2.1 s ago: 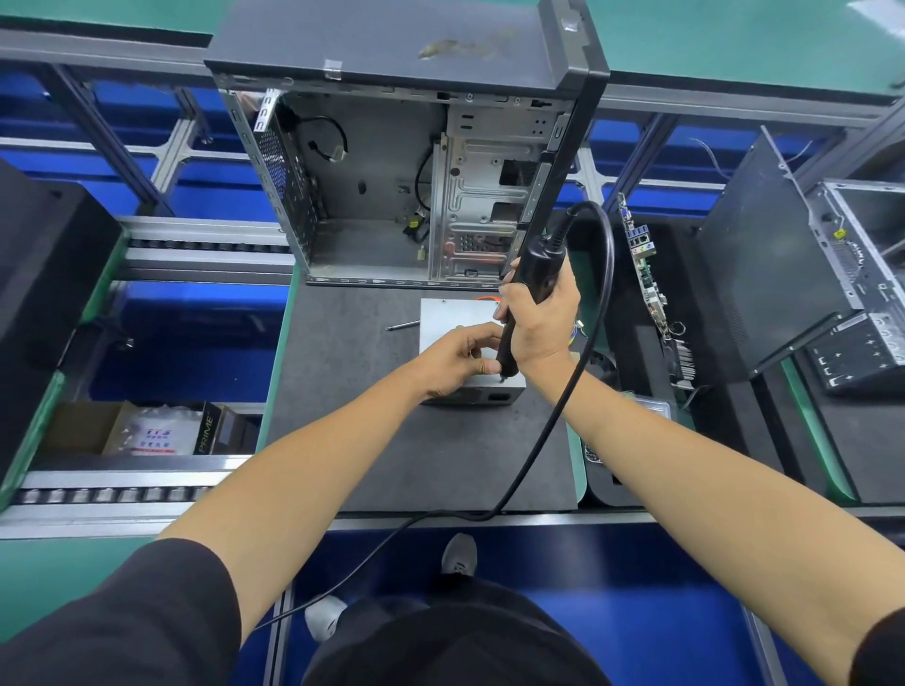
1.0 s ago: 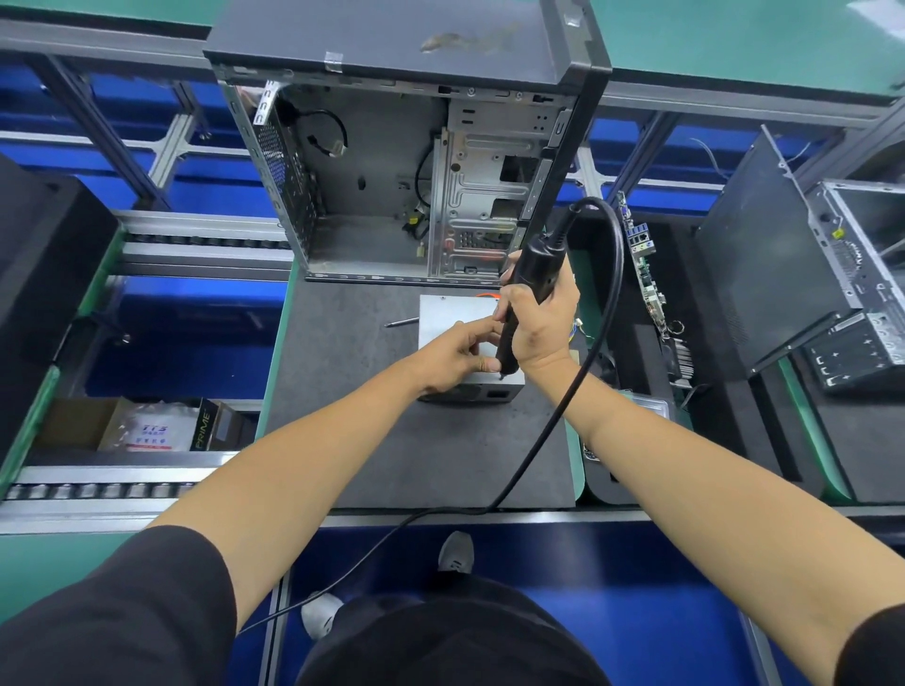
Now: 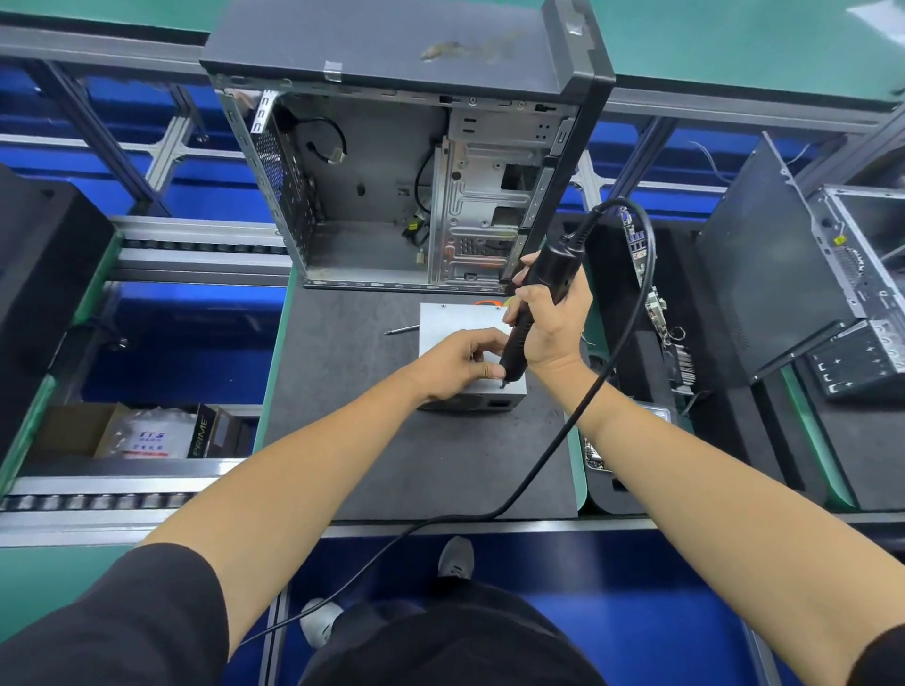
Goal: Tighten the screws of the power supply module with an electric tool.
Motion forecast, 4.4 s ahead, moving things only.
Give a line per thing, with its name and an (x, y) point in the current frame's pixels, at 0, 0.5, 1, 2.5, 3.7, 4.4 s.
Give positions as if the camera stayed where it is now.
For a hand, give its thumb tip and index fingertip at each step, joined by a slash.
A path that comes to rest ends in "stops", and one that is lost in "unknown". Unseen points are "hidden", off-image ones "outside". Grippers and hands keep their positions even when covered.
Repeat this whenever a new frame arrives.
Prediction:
right hand: (518, 287)/(526, 264) (518, 284)/(512, 262) (524, 278)/(515, 255) (513, 272)/(507, 256) (507, 281)/(500, 259) (505, 307)/(502, 273)

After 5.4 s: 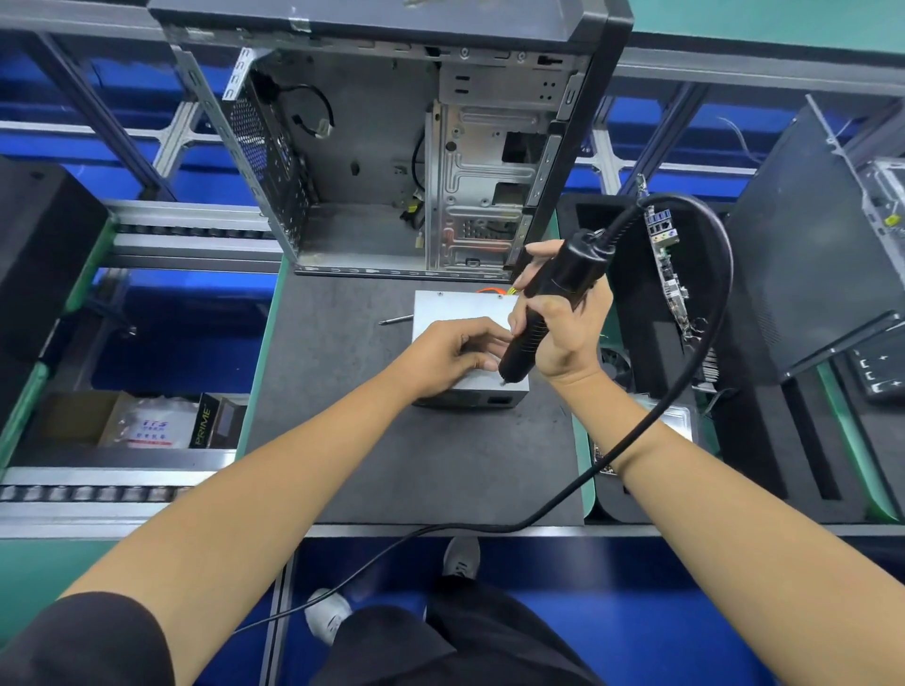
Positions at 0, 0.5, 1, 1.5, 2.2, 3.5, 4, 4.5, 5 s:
black corded electric screwdriver: (553, 303) (547, 297) (530, 303) (549, 302) (536, 302) (533, 303) (550, 300) stops
left hand: (485, 363)/(509, 342) (497, 383)/(515, 356) (495, 379)/(503, 364) (490, 381)/(515, 349) (513, 386)/(517, 362) (499, 398)/(502, 360) (504, 394)/(506, 356) (504, 394)/(509, 356) (497, 385)/(502, 358)
right hand: (528, 293)/(525, 248) (523, 284)/(525, 251) (505, 295)/(499, 253) (525, 293)/(535, 248) (511, 297)/(513, 252) (503, 297)/(506, 258) (525, 290)/(527, 255) stops

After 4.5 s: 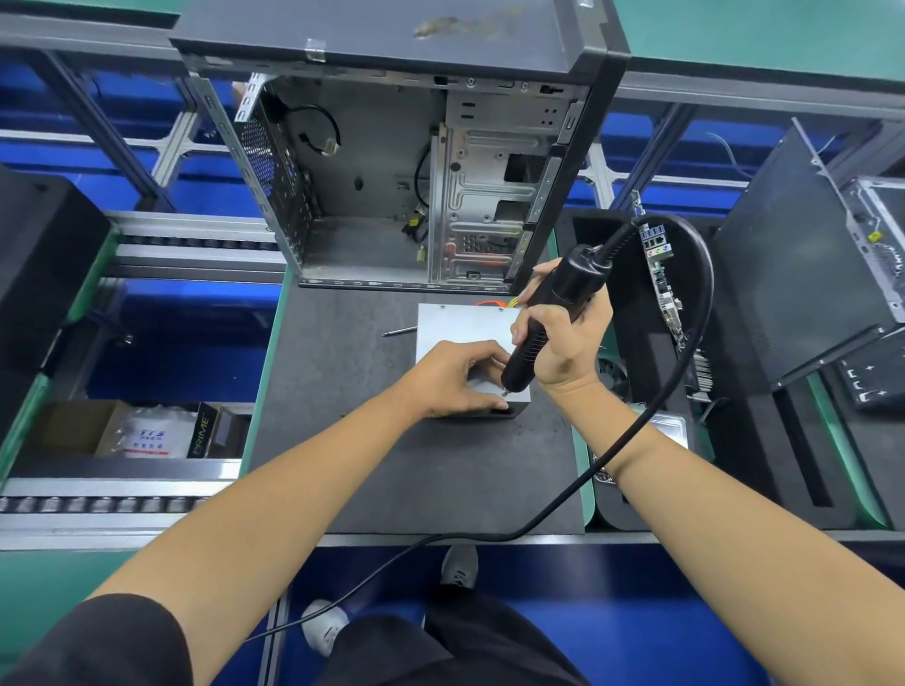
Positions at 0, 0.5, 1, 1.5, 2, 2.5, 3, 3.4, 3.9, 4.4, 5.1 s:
black corded electric screwdriver: (552, 314) (549, 313) (540, 313) (518, 320) (525, 321) (531, 321) (534, 323) (543, 317) (560, 303) (572, 292) (392, 352)
left hand: (506, 404)/(511, 368) (499, 396)/(504, 369) (503, 398)/(507, 365) (511, 411)/(499, 369) (513, 406)/(504, 367) (505, 408)/(498, 379) (508, 410)/(501, 372) (509, 409)/(510, 363) (508, 406)/(510, 361) (502, 406)/(509, 369) (421, 383)/(425, 330)
right hand: (530, 305)/(533, 273) (526, 300)/(530, 272) (518, 304)/(520, 278) (491, 316)/(494, 281) (498, 320)/(494, 289) (507, 321)/(498, 287) (514, 325)/(503, 299) (522, 314)/(510, 287) (540, 297)/(532, 273) (549, 285)/(541, 260) (407, 324)/(405, 288)

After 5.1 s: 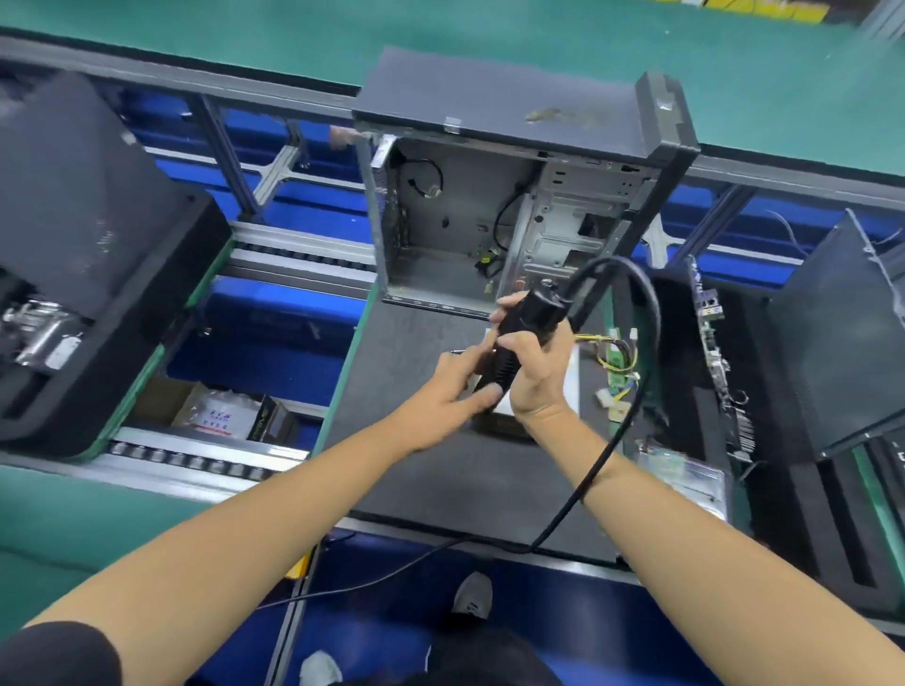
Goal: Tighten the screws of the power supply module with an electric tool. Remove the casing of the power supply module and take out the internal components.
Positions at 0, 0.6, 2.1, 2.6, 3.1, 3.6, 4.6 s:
black corded electric screwdriver: (519, 339) outside (11, 608) (42, 620) (17, 640) (35, 655) hidden
left hand: (501, 385)/(509, 344) (99, 534)/(141, 532) (47, 583)/(59, 544) (44, 569)/outside (73, 543)/(32, 520) (257, 423)/(255, 403) (469, 347)/(475, 339)
right hand: (502, 334)/(499, 308) (92, 521)/(82, 478) (88, 584)/(83, 585) (146, 536)/(136, 537) (155, 567)/(175, 529) (252, 426)/(268, 407) (540, 320)/(539, 323)

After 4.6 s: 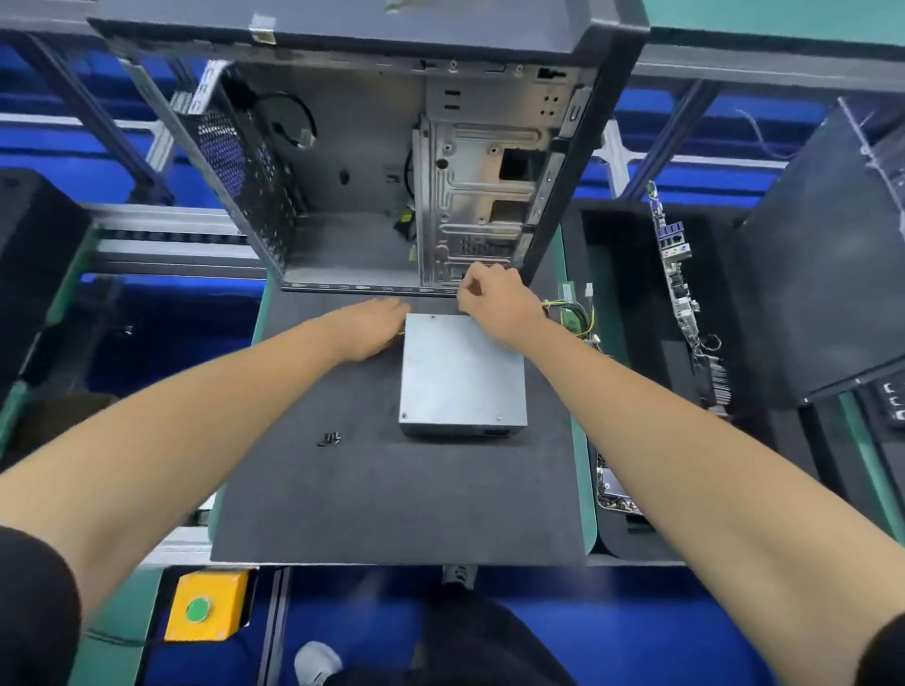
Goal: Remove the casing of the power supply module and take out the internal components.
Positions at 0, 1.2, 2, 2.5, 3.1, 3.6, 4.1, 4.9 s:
orange-handled manual screwdriver: hidden (499, 317) (521, 329) (516, 371) (521, 375) (523, 382) (516, 371) (514, 380)
left hand: (390, 335)/(398, 323) (498, 390)/(489, 386) (497, 396)/(499, 400) (499, 406)/(505, 419) (501, 410)/(488, 422) (503, 405)/(520, 410) (476, 405)/(487, 416) (498, 416)/(501, 414)
right hand: (468, 294)/(468, 297) (475, 273)/(485, 267) (517, 295)/(534, 291) (494, 362)/(502, 348) (516, 355)/(537, 351) (531, 353)/(520, 369) (509, 353)/(521, 341) (518, 361)/(522, 349)

